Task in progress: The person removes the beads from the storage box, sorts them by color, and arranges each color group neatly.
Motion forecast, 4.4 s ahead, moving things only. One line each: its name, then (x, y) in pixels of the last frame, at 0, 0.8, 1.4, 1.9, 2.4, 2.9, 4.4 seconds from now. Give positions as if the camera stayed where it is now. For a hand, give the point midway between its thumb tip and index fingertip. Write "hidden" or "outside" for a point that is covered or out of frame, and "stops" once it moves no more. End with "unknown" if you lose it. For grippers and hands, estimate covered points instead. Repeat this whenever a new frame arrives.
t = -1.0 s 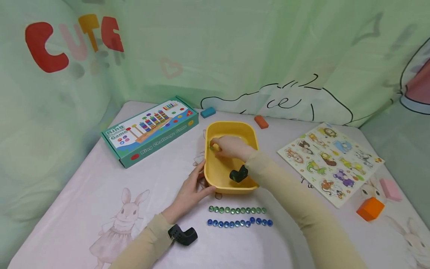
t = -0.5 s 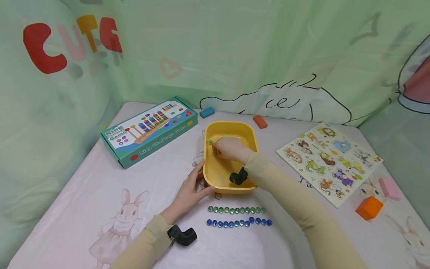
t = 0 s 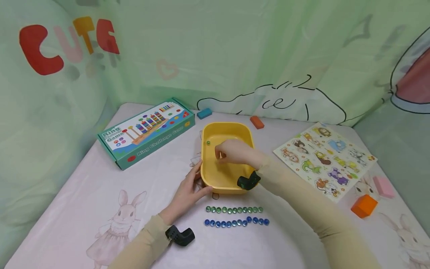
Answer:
green glass bead: hidden (255, 174) (267, 206) (265, 209) stops
right hand: (228, 161) (263, 176) (276, 207) (275, 211) (275, 191) (265, 157) (219, 145)

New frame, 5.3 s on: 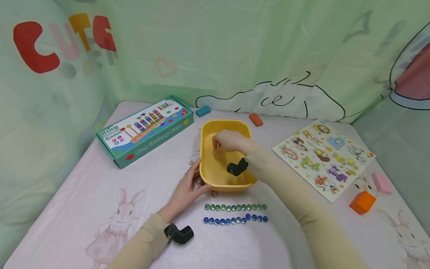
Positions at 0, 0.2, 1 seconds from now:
green glass bead: (218, 149) (220, 151) (254, 174)
right hand: (226, 151) (231, 152) (263, 175)

